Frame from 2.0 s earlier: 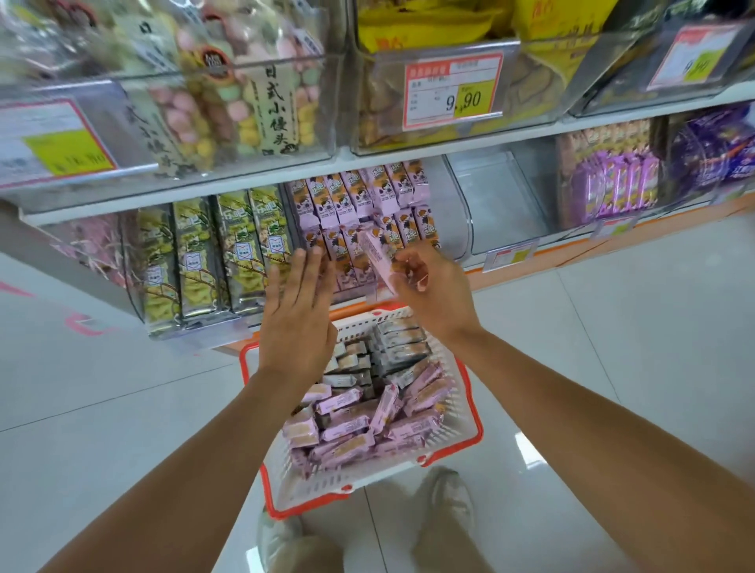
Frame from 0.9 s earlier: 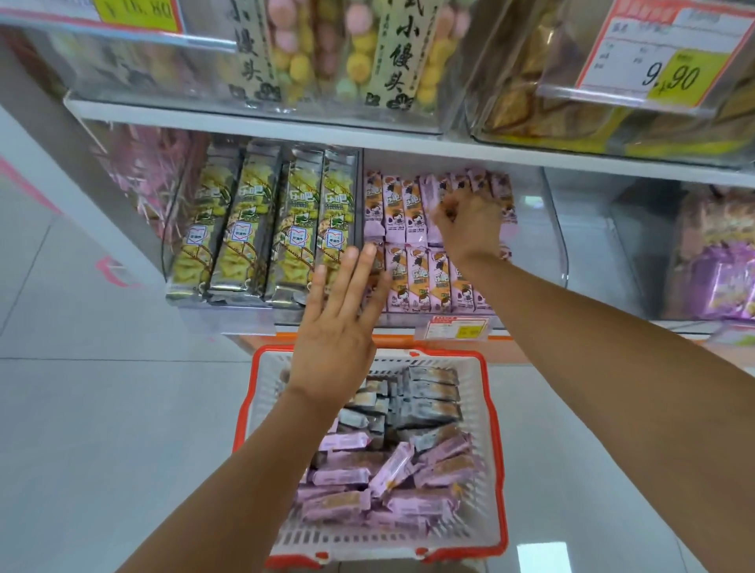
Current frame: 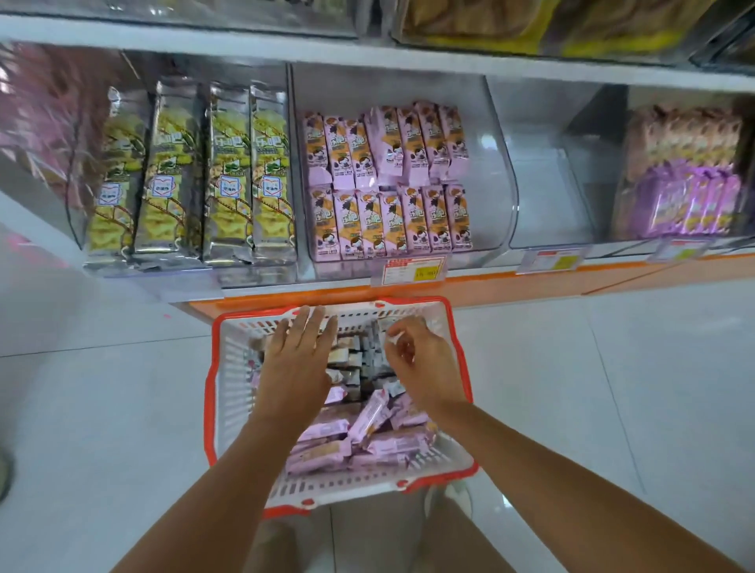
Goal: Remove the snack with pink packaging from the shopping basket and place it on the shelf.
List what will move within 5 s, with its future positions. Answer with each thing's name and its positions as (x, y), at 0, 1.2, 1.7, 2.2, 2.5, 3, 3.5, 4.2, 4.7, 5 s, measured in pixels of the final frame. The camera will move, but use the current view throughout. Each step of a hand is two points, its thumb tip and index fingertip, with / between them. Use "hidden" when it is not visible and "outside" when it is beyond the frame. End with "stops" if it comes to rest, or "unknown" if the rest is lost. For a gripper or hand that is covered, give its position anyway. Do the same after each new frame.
pink snack packet: hidden (372, 358) (383, 327) (391, 167) (379, 132) (370, 124) (364, 140) (371, 152) stops
pink snack packet: (334, 395) (334, 395) (334, 395) (334, 395) (334, 395) (334, 395) (334, 395) (334, 395) (334, 395) (318, 399)
left hand: (310, 387)/(322, 326) (373, 351)/(373, 358) (366, 319)/(358, 325) (324, 266)/(316, 204) (326, 261)/(315, 199) (326, 264)/(313, 200) (317, 282)/(316, 222) (320, 358)/(318, 316) (309, 355)/(315, 315) (306, 353)/(313, 315)
right hand: (389, 342)/(388, 338) (378, 346)/(389, 319) (403, 354)/(410, 332) (394, 194)/(400, 171) (375, 156)/(384, 143) (361, 149)/(369, 145) (358, 178)/(360, 170) (379, 347)/(382, 345) (334, 394)/(338, 374) (329, 397)/(333, 384)

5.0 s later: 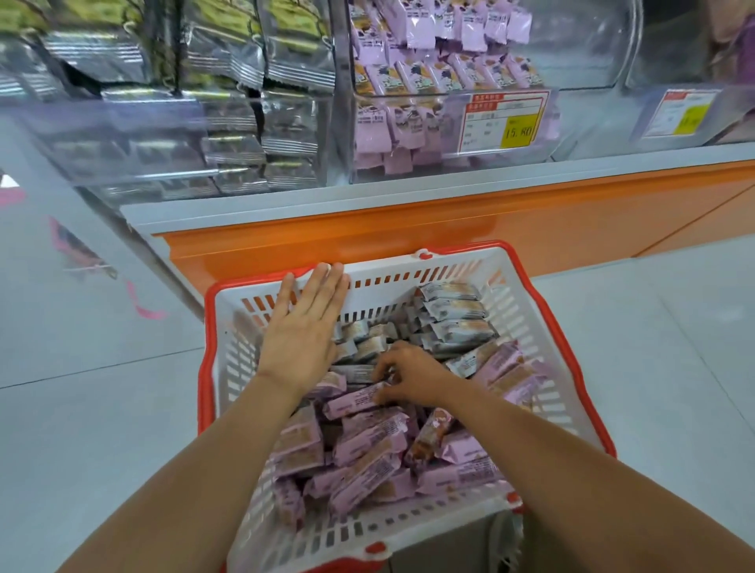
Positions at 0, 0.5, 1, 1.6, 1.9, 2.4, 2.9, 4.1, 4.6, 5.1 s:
pink snack packet: (357, 401) (378, 308) (396, 240) outside outside outside stops
pink snack packet: (328, 385) (328, 385) (328, 385) (328, 385) (328, 385) (328, 385) (328, 385) (308, 372) (325, 314) (411, 181)
left hand: (335, 331)/(342, 271) (381, 314)/(383, 290) (388, 244)/(399, 232) (326, 135)/(321, 31) (318, 141)/(319, 32) (309, 172)/(316, 38) (335, 278)/(334, 197) (254, 369)/(229, 314) (316, 314)/(326, 291) (341, 217)/(360, 190)
right hand: (373, 394)/(375, 378) (383, 303)/(395, 268) (428, 304)/(441, 255) (440, 1)/outside outside outside (428, 134)/(421, 135) (321, 371)/(321, 363) (330, 304)/(344, 246) (436, 246)/(461, 192)

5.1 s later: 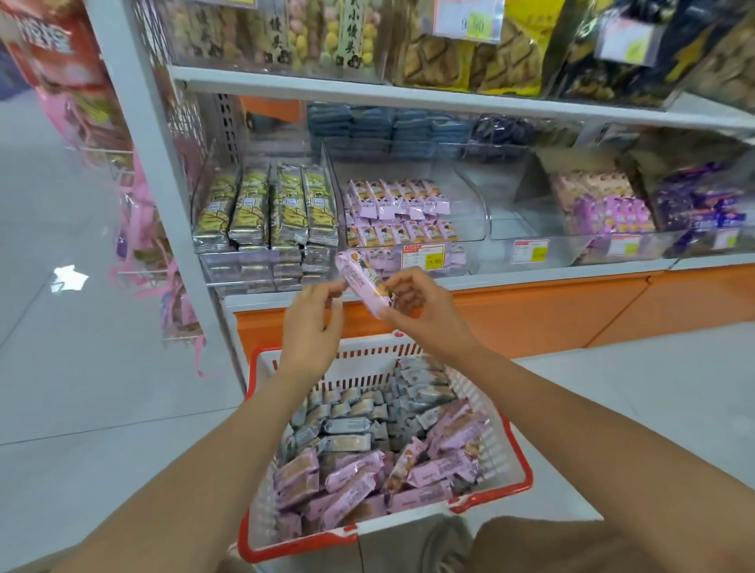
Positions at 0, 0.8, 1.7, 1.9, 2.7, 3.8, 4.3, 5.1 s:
pink snack packet: (365, 284) (351, 189) (348, 199) stops
pink snack packet: (448, 422) (448, 422) (448, 422) (448, 422) (451, 417) (433, 251) (448, 222) (451, 226)
left hand: (336, 299)/(347, 288) (315, 262)/(314, 223) (354, 315)/(361, 270) (365, 363)/(379, 324) (371, 372)/(367, 333) (397, 279)/(402, 260) (373, 286)/(380, 233) (375, 350)/(387, 304)
right hand: (377, 311)/(386, 288) (348, 196)/(352, 187) (397, 248)/(391, 247) (436, 324)/(434, 319) (454, 412)/(452, 388) (445, 282)/(452, 264) (458, 229)/(459, 223) (448, 317)/(443, 316)

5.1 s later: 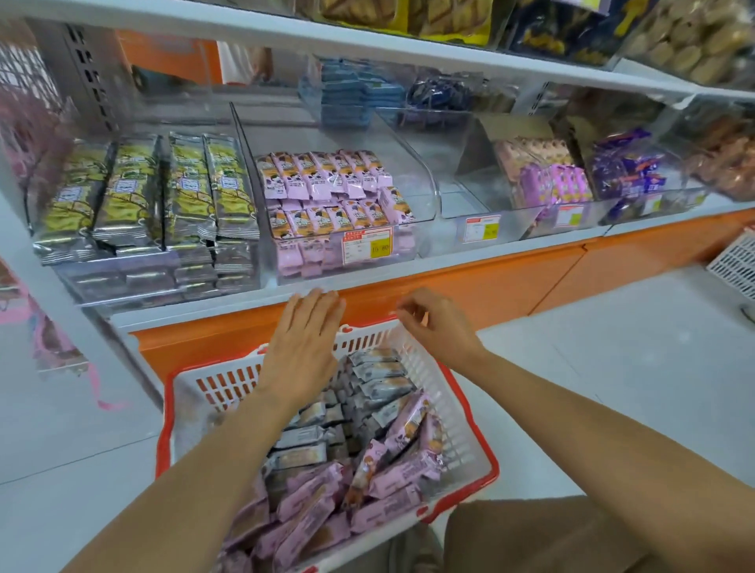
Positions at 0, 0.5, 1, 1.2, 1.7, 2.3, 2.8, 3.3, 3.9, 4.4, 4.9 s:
pink snack packet: (406, 423) (405, 424) (404, 407) (400, 382) (368, 335) (382, 242) (370, 205) (377, 209) stops
pink snack packet: (365, 474) (365, 474) (365, 474) (365, 474) (365, 474) (365, 474) (365, 474) (365, 474) (365, 474) (366, 468) (363, 384)
left hand: (322, 358)/(331, 303) (327, 374)/(325, 327) (330, 372)/(328, 331) (357, 364)/(360, 344) (359, 323)/(368, 325) (328, 267)/(335, 235) (309, 289)/(315, 225) (310, 294)/(317, 230) (306, 381)/(304, 329) (292, 393)/(286, 345) (368, 378)/(364, 362)
right hand: (402, 313)/(397, 312) (413, 418)/(404, 396) (412, 404)/(404, 388) (399, 382)/(390, 355) (379, 343)/(388, 305) (395, 274)/(401, 245) (386, 205)/(389, 192) (389, 227)/(386, 223) (378, 420)/(378, 409) (371, 432)/(371, 434) (379, 347)/(377, 350)

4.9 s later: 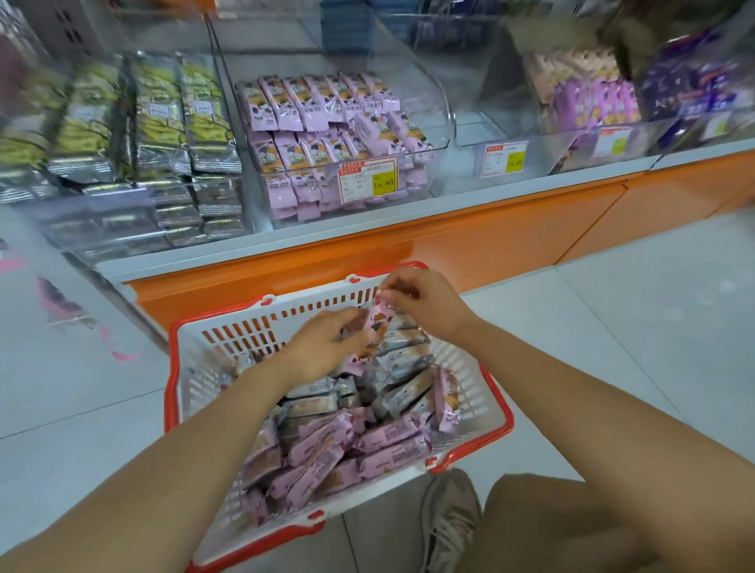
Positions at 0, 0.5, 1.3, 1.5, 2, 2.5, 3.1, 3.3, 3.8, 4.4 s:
pink snack packet: (368, 334) (359, 267) (350, 130) (351, 137) (354, 133) (352, 135) (361, 135) stops
pink snack packet: (321, 438) (321, 438) (321, 438) (321, 438) (321, 438) (321, 438) (321, 438) (321, 438) (317, 428) (336, 320)
left hand: (373, 328)/(369, 311) (365, 264)/(357, 260) (286, 234)/(276, 155) (283, 237)/(277, 160) (283, 236)/(277, 160) (283, 237)/(279, 162) (289, 328)/(290, 272) (282, 336)/(268, 279) (271, 348)/(262, 293) (335, 310)/(350, 298)
right hand: (384, 295)/(382, 299) (359, 316)/(376, 269) (365, 122)/(368, 110) (360, 128)/(366, 130) (359, 127)/(368, 128) (361, 134)/(368, 131) (351, 336)/(351, 325) (334, 386)/(333, 373) (329, 404)/(328, 395) (343, 290)/(356, 262)

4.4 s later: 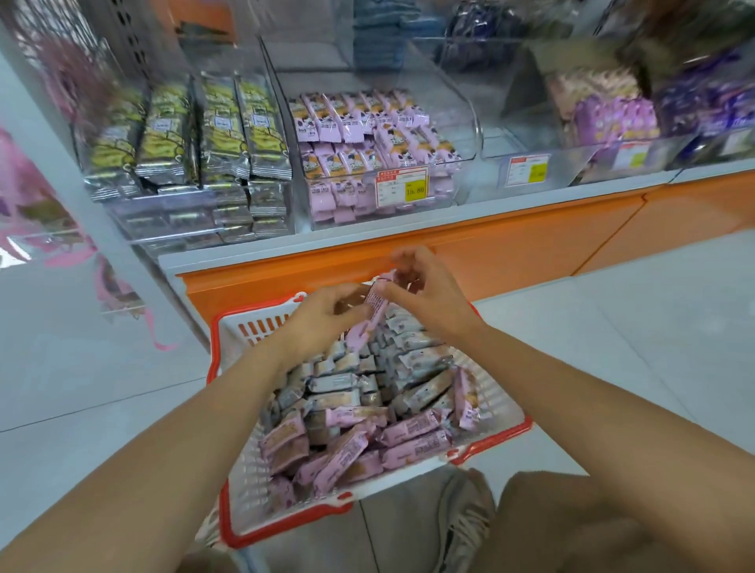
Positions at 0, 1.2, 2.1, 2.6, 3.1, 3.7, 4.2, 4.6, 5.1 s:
pink snack packet: (369, 313) (368, 144) (373, 150) stops
pink snack packet: (342, 460) (342, 460) (342, 460) (339, 459) (322, 376) (346, 282) (369, 136) (348, 124) (347, 145)
left hand: (368, 305)/(381, 294) (296, 234)/(297, 158) (282, 328)/(282, 275) (256, 359)/(240, 307) (288, 345)/(291, 313) (342, 279)/(354, 269) (294, 216)/(295, 156) (282, 229)/(282, 166) (279, 235)/(284, 171)
right hand: (376, 286)/(388, 261) (371, 144)/(382, 140) (346, 305)/(343, 304) (341, 441)/(339, 417) (333, 365)/(338, 344) (355, 315)/(369, 282) (381, 152)/(390, 141) (348, 137)/(359, 126) (350, 140)/(354, 133)

